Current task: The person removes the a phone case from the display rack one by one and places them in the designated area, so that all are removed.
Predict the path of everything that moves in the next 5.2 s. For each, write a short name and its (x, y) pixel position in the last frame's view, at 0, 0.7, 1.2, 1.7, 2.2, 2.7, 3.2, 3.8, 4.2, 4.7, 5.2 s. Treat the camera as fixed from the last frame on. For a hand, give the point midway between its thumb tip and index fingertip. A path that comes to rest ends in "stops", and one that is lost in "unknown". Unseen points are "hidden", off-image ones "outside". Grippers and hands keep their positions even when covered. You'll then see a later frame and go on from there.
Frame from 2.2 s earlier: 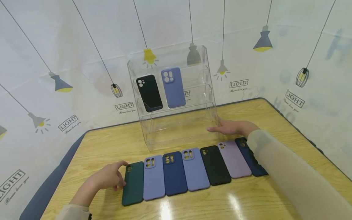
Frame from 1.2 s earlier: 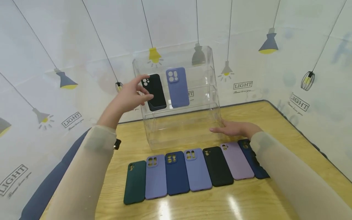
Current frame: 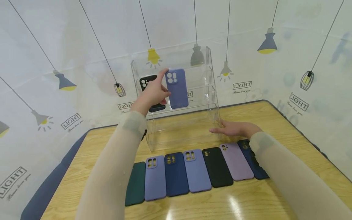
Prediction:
periwinkle blue phone case: (177, 89) (176, 89) (177, 89) (176, 89) (174, 84) (176, 84) (167, 105) (150, 126) (139, 145) (119, 166) (112, 181)
left hand: (170, 82) (170, 84) (170, 83) (170, 84) (167, 81) (168, 79) (159, 97) (143, 117) (133, 133) (117, 152) (113, 166)

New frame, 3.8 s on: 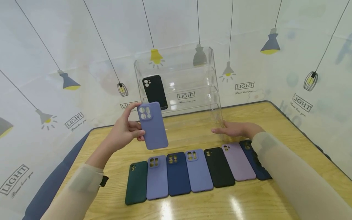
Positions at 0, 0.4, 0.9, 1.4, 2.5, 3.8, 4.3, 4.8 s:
periwinkle blue phone case: (153, 126) (142, 144) (122, 165) (114, 180) (118, 185) stops
left hand: (145, 116) (136, 133) (119, 151) (115, 165) (119, 169) (143, 92) (149, 86) (148, 88)

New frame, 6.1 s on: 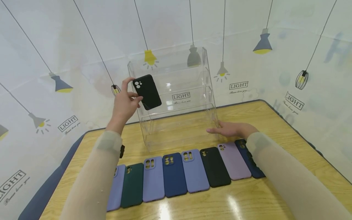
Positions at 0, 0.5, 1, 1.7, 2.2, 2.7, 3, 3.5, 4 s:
black phone case: (147, 92) (143, 86) (138, 85) (120, 120) (101, 163) (88, 192) (92, 193) (91, 194) hidden
left hand: (141, 88) (136, 84) (131, 83) (113, 113) (100, 149) (91, 176) (93, 179) (92, 181) unknown

